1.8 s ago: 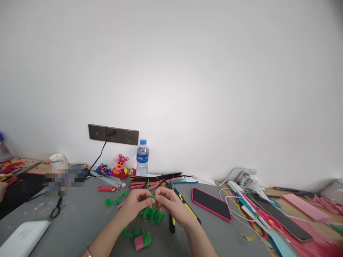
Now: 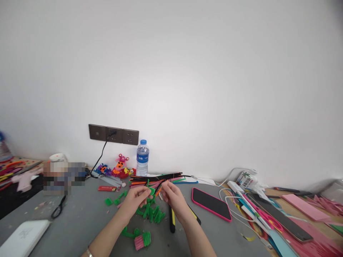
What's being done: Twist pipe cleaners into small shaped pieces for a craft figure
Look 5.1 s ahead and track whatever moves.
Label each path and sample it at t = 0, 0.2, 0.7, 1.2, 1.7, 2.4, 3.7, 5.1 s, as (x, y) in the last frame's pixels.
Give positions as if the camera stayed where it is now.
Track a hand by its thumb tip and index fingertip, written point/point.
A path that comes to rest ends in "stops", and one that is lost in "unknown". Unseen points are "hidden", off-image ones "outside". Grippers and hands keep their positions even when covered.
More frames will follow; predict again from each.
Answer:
left hand: (154, 188)/(152, 198) (153, 188)/(151, 196) (154, 190)/(152, 199) (155, 191)/(153, 197) (152, 191)/(150, 190) (154, 191)/(152, 193) (152, 191)/(147, 192) (154, 192)/(147, 193)
right hand: (163, 182)/(164, 192) (156, 188)/(157, 192) (154, 190)/(156, 195) (155, 190)/(156, 196) (155, 190)/(156, 195) (153, 191)/(155, 196) (153, 195)/(151, 193) (156, 195)/(154, 194)

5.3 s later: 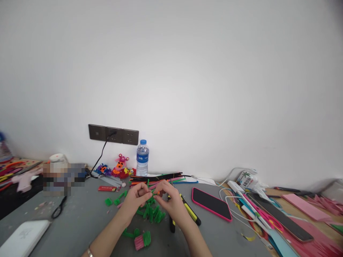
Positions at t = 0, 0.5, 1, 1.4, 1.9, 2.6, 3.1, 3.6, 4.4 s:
left hand: (154, 192)/(147, 194) (154, 196)/(147, 197) (152, 197)/(148, 198) (152, 199)/(150, 198) (153, 194)/(149, 194) (152, 191)/(146, 192) (151, 195)/(150, 195) (151, 198)/(151, 196) (152, 191)/(149, 191)
right hand: (156, 195)/(155, 195) (158, 200)/(156, 199) (157, 201)/(156, 199) (157, 202)/(157, 201) (156, 199)/(155, 197) (156, 196)/(153, 195) (156, 200)/(155, 199) (157, 202)/(156, 201) (153, 192)/(154, 195)

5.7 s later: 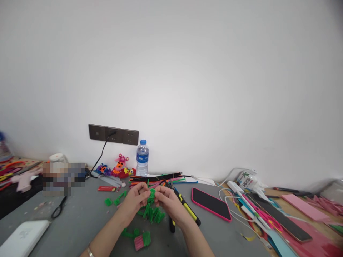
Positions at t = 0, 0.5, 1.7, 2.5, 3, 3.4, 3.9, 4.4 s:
small green pipe cleaner piece: (153, 193) (153, 192) (157, 200) (156, 190) (155, 195) (160, 186) (153, 189) (157, 199)
left hand: (152, 190)/(146, 190) (151, 190)/(140, 192) (157, 198)/(143, 198) (154, 191)/(151, 195) (155, 193)/(151, 201) (150, 186)/(146, 195) (152, 191)/(149, 193) (157, 200)/(154, 205)
right hand: (155, 192)/(154, 196) (154, 192)/(154, 194) (157, 202)/(158, 202) (158, 192)/(160, 196) (158, 194)/(159, 196) (163, 186)/(163, 189) (154, 196)/(157, 195) (159, 191)/(160, 199)

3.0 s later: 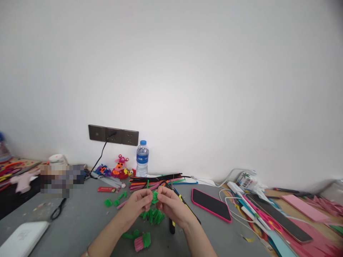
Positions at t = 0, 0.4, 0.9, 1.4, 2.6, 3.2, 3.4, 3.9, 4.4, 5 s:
small green pipe cleaner piece: (155, 196) (160, 187) (153, 190) (157, 200) (154, 193) (157, 211) (157, 209) (156, 205) (154, 194) (157, 207)
left hand: (155, 194)/(151, 202) (150, 187)/(146, 196) (152, 192)/(149, 194) (157, 201)/(154, 206) (155, 195)/(152, 201) (157, 210)/(154, 214) (157, 207)/(153, 212) (157, 203)/(152, 208) (154, 193)/(151, 200) (157, 203)/(151, 209)
right hand: (158, 195)/(159, 197) (163, 187)/(163, 190) (154, 197)/(157, 196) (159, 192)/(160, 200) (156, 192)/(159, 198) (159, 212)/(159, 211) (159, 209)/(159, 210) (157, 205)/(158, 206) (156, 194)/(158, 198) (159, 206)/(160, 207)

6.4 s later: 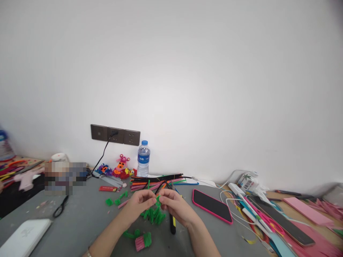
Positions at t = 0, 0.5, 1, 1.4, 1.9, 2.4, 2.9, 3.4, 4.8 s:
left hand: (159, 199)/(155, 204) (158, 196)/(154, 204) (158, 199)/(155, 208) (159, 203)/(155, 208) (156, 200)/(151, 202) (154, 193)/(153, 196) (156, 197)/(152, 203) (157, 199)/(153, 204) (158, 203)/(154, 205)
right hand: (158, 198)/(160, 200) (158, 203)/(159, 203) (158, 205)/(158, 207) (159, 207)/(158, 209) (156, 198)/(157, 202) (160, 191)/(163, 197) (157, 197)/(158, 200) (158, 200)/(158, 201) (158, 199)/(159, 205)

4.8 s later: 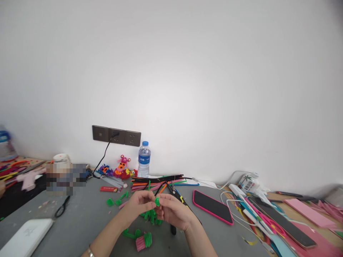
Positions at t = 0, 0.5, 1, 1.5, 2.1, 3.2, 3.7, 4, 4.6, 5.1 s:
small green pipe cleaner piece: (158, 202) (156, 198) (156, 197) (156, 195) (155, 197) (155, 199) (155, 197) (155, 198) stops
left hand: (159, 204)/(154, 205) (154, 199)/(153, 203) (153, 197)/(153, 202) (155, 195)/(154, 200) (153, 195)/(153, 201) (155, 197)/(150, 205) (155, 195)/(153, 201) (155, 197)/(150, 203) (154, 197)/(147, 204) (154, 198)/(145, 205)
right hand: (159, 200)/(160, 205) (157, 195)/(157, 199) (158, 195)/(160, 199) (158, 193)/(159, 199) (153, 202)/(153, 195) (152, 200)/(154, 201) (152, 200)/(152, 195) (151, 202)/(152, 197) (150, 204)/(155, 203) (150, 204)/(155, 205)

